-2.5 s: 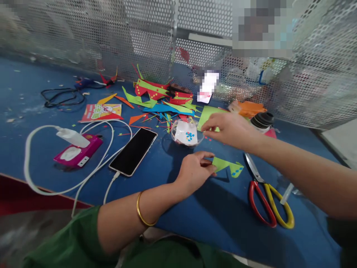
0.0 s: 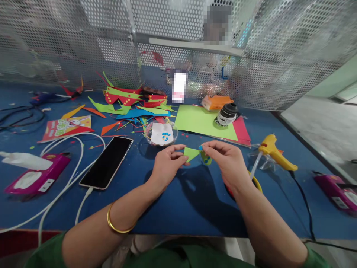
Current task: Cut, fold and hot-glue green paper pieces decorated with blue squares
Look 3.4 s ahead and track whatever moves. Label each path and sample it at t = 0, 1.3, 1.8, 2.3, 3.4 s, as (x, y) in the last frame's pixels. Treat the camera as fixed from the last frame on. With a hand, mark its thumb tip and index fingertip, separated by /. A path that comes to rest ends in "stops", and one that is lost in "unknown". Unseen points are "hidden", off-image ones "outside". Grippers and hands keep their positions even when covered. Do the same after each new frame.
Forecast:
green zigzag paper piece with blue squares: (196, 154) (201, 160) (201, 160) (196, 154) (191, 150)
tiny blue paper square: hidden hidden (165, 136) (190, 138) (195, 152)
left hand: (189, 156)/(187, 147) (190, 164)/(191, 153) (190, 163)/(191, 153) (188, 157)/(187, 148) (194, 156)/(193, 155)
right hand: (202, 147)/(200, 148) (170, 138)/(170, 140) (171, 134)/(170, 138) (194, 140)/(193, 142) (198, 151)/(197, 153)

